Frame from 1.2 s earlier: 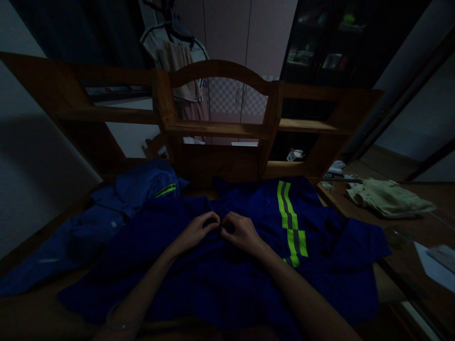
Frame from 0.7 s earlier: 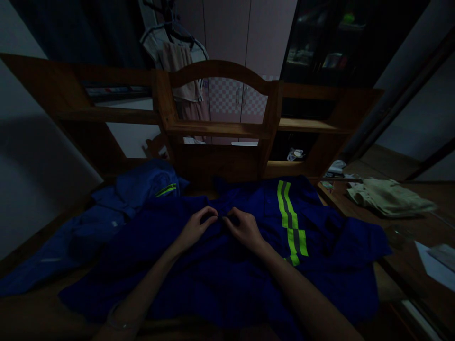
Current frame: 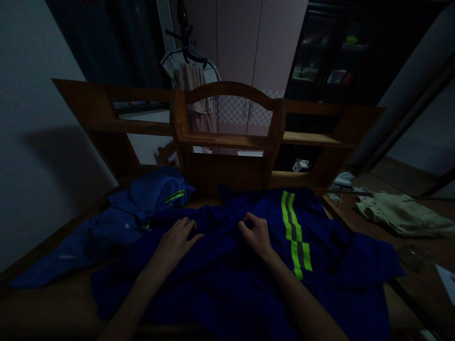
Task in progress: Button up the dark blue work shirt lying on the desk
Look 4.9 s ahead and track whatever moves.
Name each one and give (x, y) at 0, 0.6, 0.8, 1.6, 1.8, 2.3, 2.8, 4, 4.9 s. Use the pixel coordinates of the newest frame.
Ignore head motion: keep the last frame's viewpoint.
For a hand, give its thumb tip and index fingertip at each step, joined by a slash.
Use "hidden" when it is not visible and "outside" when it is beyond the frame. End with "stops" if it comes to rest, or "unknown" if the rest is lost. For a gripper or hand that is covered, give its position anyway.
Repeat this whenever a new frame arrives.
dark blue work shirt with reflective stripes: (250, 260) (251, 259) (251, 258) (246, 252) stops
left hand: (201, 233)/(196, 230) (199, 253)/(197, 250) (199, 256)/(196, 254) (197, 260)/(197, 258) (196, 260)/(197, 257) (194, 258)/(196, 257) (193, 257)/(195, 254) (190, 263)/(182, 259) (179, 264)/(176, 258)
right hand: (242, 220)/(244, 225) (231, 230)/(228, 219) (213, 247)/(206, 233) (205, 258)/(202, 254) (204, 259)/(201, 256) (201, 263)/(201, 257) (200, 260)/(198, 253) (210, 247)/(211, 246) (202, 258)/(195, 241)

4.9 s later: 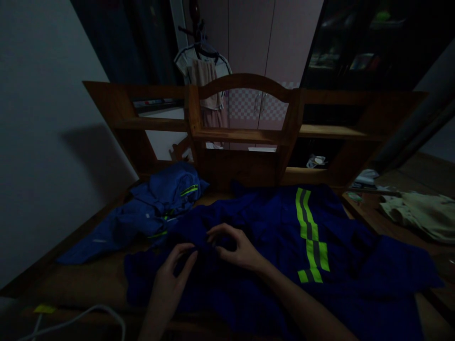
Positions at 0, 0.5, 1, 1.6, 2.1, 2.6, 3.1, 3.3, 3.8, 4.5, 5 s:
dark blue work shirt with reflective stripes: (262, 246) (262, 247) (262, 247) (262, 247) (261, 247) (261, 247) (261, 250) (261, 249) (260, 249) (260, 252) (258, 258)
left hand: (195, 254)/(192, 249) (206, 258)/(201, 254) (204, 261)/(202, 255) (207, 262)/(203, 259) (208, 263)/(202, 261) (204, 265)/(202, 260) (202, 261)/(199, 257) (202, 260)/(200, 255) (203, 261)/(202, 256) (178, 252)/(175, 270) (167, 256)/(158, 291)
right hand: (217, 250)/(210, 233) (215, 259)/(211, 251) (214, 255)/(210, 250) (215, 255)/(210, 252) (211, 260)/(211, 254) (210, 262)/(210, 255) (210, 261)/(210, 254) (208, 261)/(211, 254) (208, 258)/(207, 247) (215, 278)/(206, 280) (288, 244)/(282, 227)

